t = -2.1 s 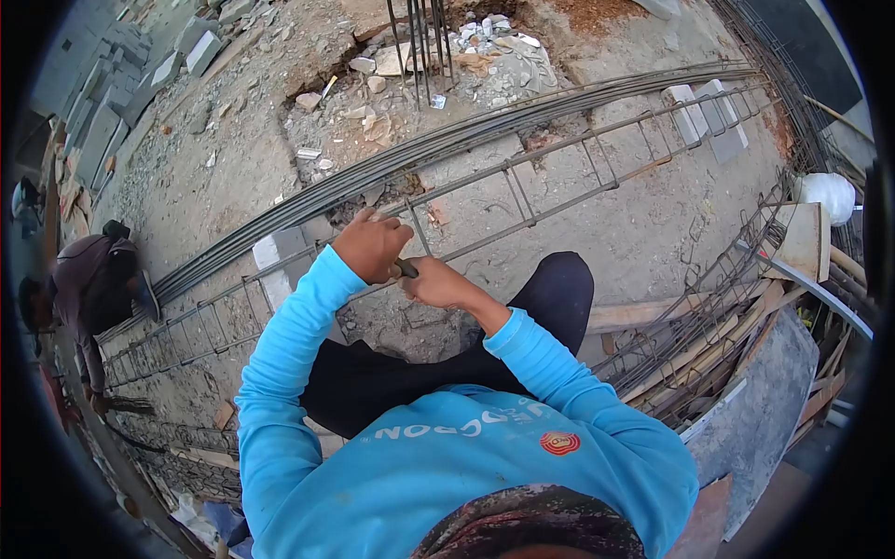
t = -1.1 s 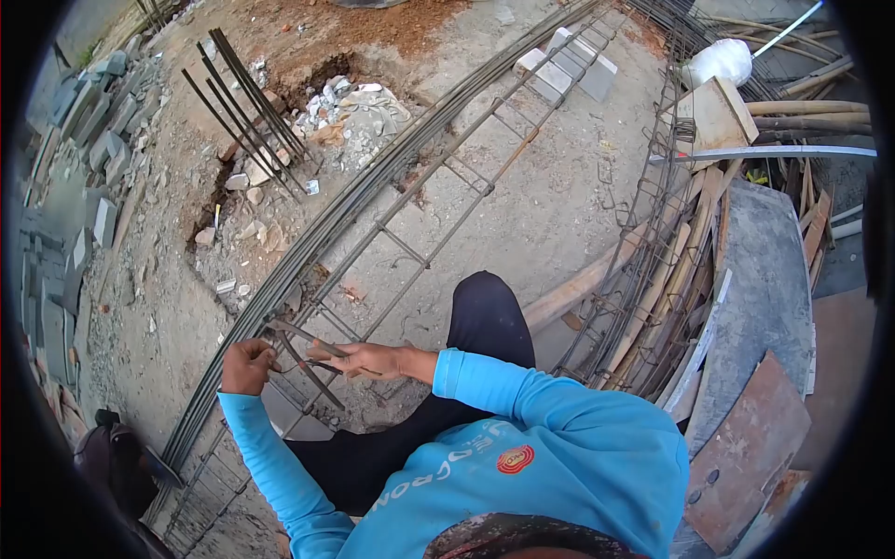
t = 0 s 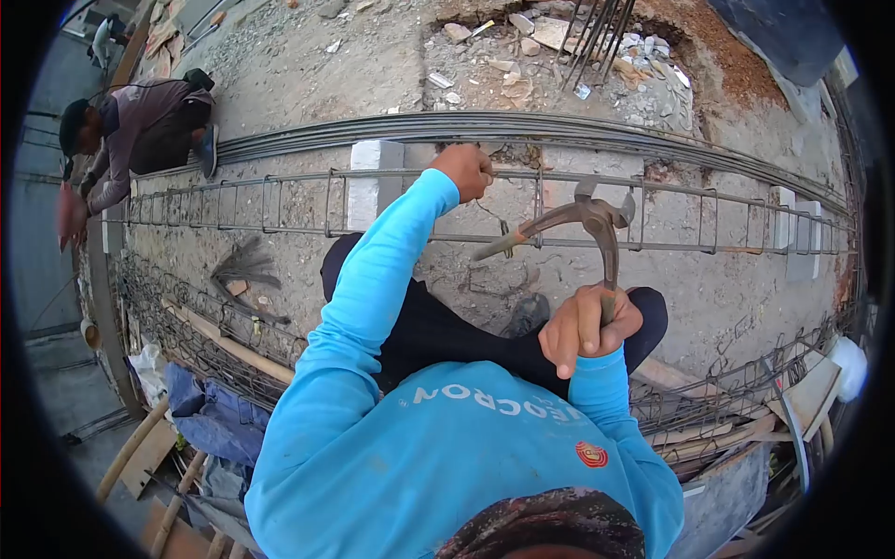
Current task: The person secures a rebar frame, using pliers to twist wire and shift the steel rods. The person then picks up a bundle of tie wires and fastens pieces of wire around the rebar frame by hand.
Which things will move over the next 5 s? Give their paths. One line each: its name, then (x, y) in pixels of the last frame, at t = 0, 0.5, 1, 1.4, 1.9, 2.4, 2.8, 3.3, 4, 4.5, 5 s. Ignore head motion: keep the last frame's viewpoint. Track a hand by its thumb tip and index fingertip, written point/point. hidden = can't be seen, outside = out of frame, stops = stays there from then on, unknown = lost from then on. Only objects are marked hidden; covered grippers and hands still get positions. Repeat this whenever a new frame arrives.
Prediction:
steel pincer pliers: (580, 228) (504, 205) (496, 210) stops
looped bundle of tie wire: (496, 224) (469, 188) (529, 145) (514, 160) (503, 176) (491, 184) (523, 165) (545, 167) (698, 277) (643, 291) (635, 286)
left hand: (486, 180)/(483, 180) (429, 124)/(437, 127) (462, 113)/(472, 116) (471, 112)/(480, 116) (476, 100)/(485, 102) (486, 112)/(491, 114) (494, 109)/(506, 110) (514, 108)/(523, 105) (718, 240)/(718, 238) (644, 250)/(626, 248) (649, 247)/(626, 255)
right hand: (612, 352)/(598, 348) (499, 222)/(490, 240) (535, 189)/(528, 167) (530, 183)/(549, 169) (507, 225)/(509, 214) (498, 214)/(489, 218) (534, 189)/(534, 174) (570, 191)/(569, 172) (693, 291)/(693, 279) (644, 316)/(644, 307) (637, 305)/(634, 296)

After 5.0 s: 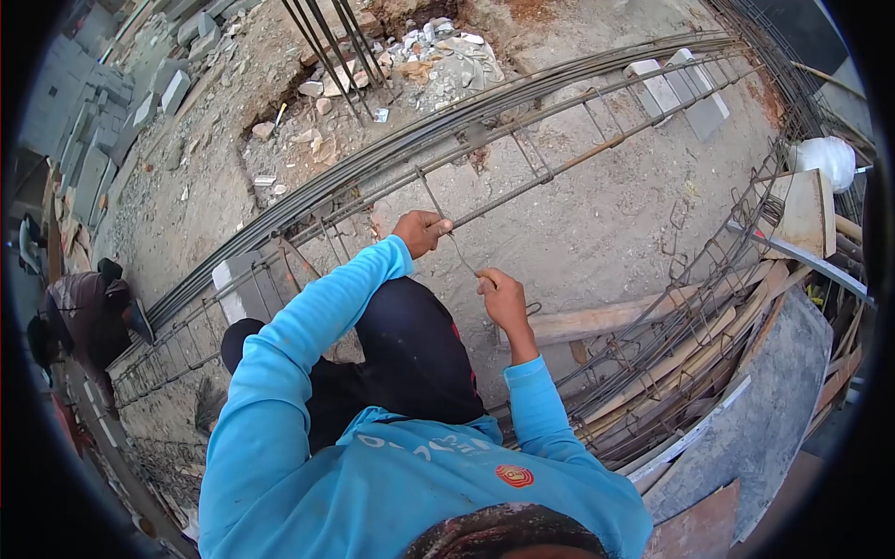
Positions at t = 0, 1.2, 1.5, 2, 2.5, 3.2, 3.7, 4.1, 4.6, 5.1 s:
looped bundle of tie wire: (468, 266) (474, 274) (473, 274) (475, 272) (476, 268) (468, 250) (512, 199) (487, 172) (492, 192) (469, 233)
left hand: (453, 222)/(438, 243) (454, 222)/(442, 235) (451, 225)/(440, 238) (454, 227)/(447, 233) (450, 231)/(448, 228) (439, 222)/(440, 218) (442, 242)/(453, 236) (448, 231)/(435, 209) (447, 233)/(441, 209) (448, 231)/(445, 205)
right hand: (486, 281)/(480, 274) (481, 278)/(476, 272) (479, 278)/(476, 271) (482, 275)/(477, 270) (479, 268)/(474, 262) (470, 252)/(466, 255) (473, 199)/(475, 201) (455, 207)/(456, 202) (468, 238)/(466, 229) (467, 241)/(467, 241)

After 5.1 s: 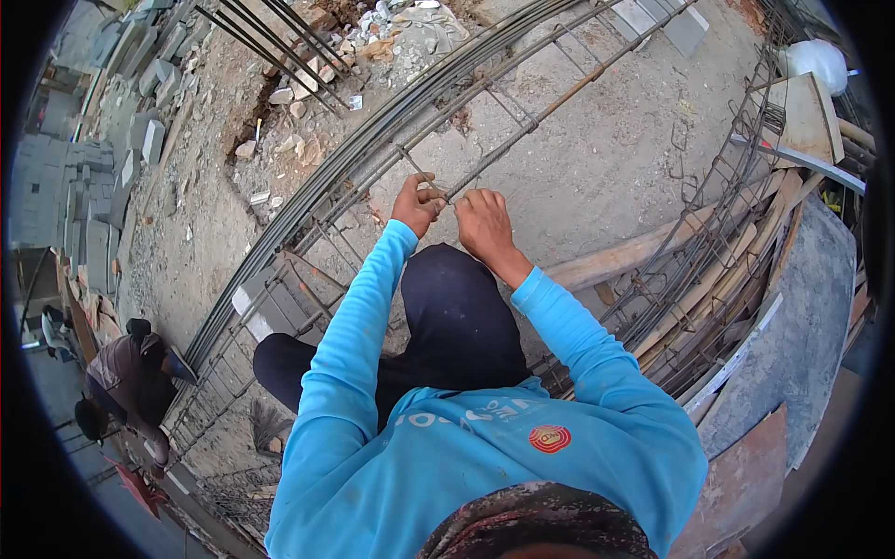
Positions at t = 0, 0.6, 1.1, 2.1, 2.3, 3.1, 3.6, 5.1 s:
steel pincer pliers: (308, 278) (308, 278) (308, 278) (308, 278) (308, 278) (347, 181) (498, 220) (487, 220)
looped bundle of tie wire: (464, 200) (480, 164) (481, 225) (483, 248) (490, 240) (479, 248) (470, 255) (470, 255)
left hand: (442, 202)/(433, 177) (443, 202)/(432, 178) (443, 203)/(433, 179) (435, 206)/(427, 184) (350, 214)/(337, 206) (362, 195)/(352, 152) (439, 181)/(437, 205) (441, 181)/(438, 205)
right hand: (462, 209)/(463, 209) (475, 195)/(469, 183) (465, 219)/(466, 221) (454, 226)/(456, 230) (470, 216)/(467, 215) (396, 293)/(382, 237) (521, 243)/(518, 220) (519, 243)/(499, 213)

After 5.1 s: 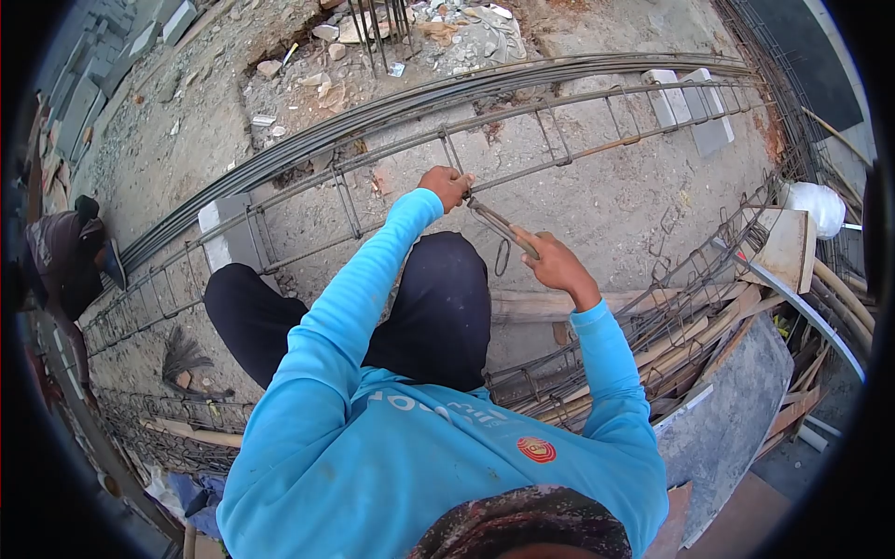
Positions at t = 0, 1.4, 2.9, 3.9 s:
steel pincer pliers: (506, 228) (503, 241) (371, 178) (471, 238)
looped bundle of tie wire: (501, 252) (501, 252) (438, 145) (494, 252)
left hand: (473, 176)/(459, 197) (469, 175)/(481, 161) (475, 173)/(477, 177) (475, 175)/(476, 180)
right hand: (524, 260)/(516, 226) (522, 264)/(502, 276) (465, 161)/(459, 148) (513, 269)/(507, 278)

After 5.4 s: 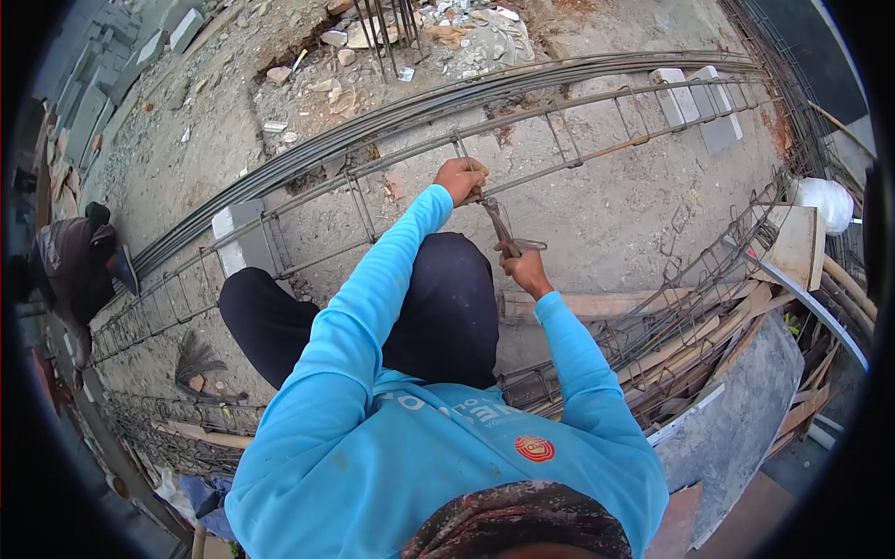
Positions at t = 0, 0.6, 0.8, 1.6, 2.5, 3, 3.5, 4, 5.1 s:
steel pincer pliers: (502, 231) (492, 233) (495, 238) (511, 235) (514, 239) (507, 243) (526, 267) (548, 208) (537, 156)
looped bundle of tie wire: (523, 243) (515, 244) (519, 244) (507, 241) (531, 246) (520, 262) (507, 281) (525, 222) (333, 187)
left hand: (481, 179)/(486, 174) (480, 181)/(485, 177) (481, 181)/(480, 176) (481, 179)/(481, 176) (482, 181)/(481, 177) (482, 183)/(480, 181) (456, 163)/(455, 164) (530, 171)/(532, 177) (290, 146)/(305, 146)
right hand: (507, 258)/(500, 248) (495, 257)/(489, 247) (501, 268)/(495, 259) (520, 270)/(531, 252) (512, 275)/(520, 263) (503, 283)/(508, 271) (546, 283)/(515, 280) (536, 249)/(536, 230) (323, 213)/(317, 159)

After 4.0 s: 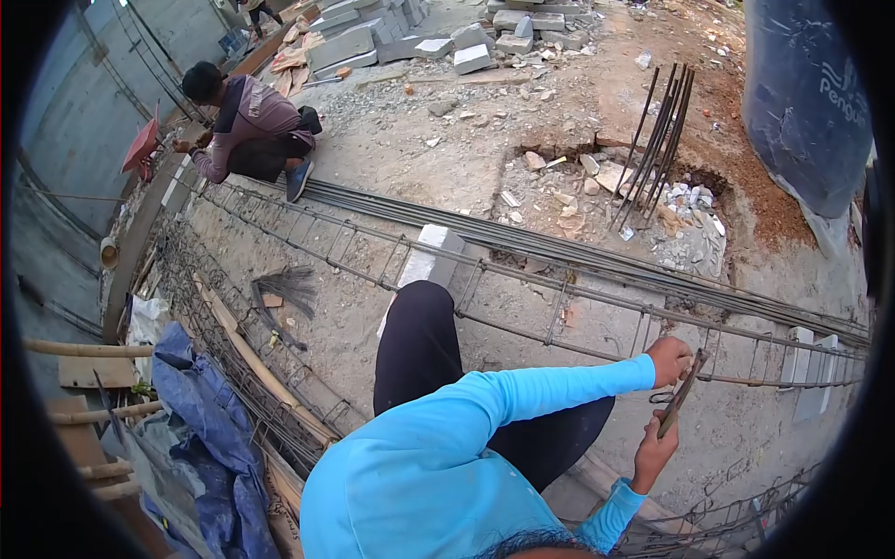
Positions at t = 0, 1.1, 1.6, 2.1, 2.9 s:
steel pincer pliers: (677, 397) (688, 357) stops
looped bundle of tie wire: (663, 395) (583, 292) (535, 299) (527, 298) (483, 289)
left hand: (690, 363)/(687, 368) (567, 241)/(577, 249) (541, 255)/(550, 263) (529, 253)/(543, 257) (480, 248)/(488, 245)
right hand: (656, 418)/(663, 406) (587, 307)/(601, 270) (518, 337)/(527, 342) (534, 294)/(530, 292) (482, 298)/(479, 296)

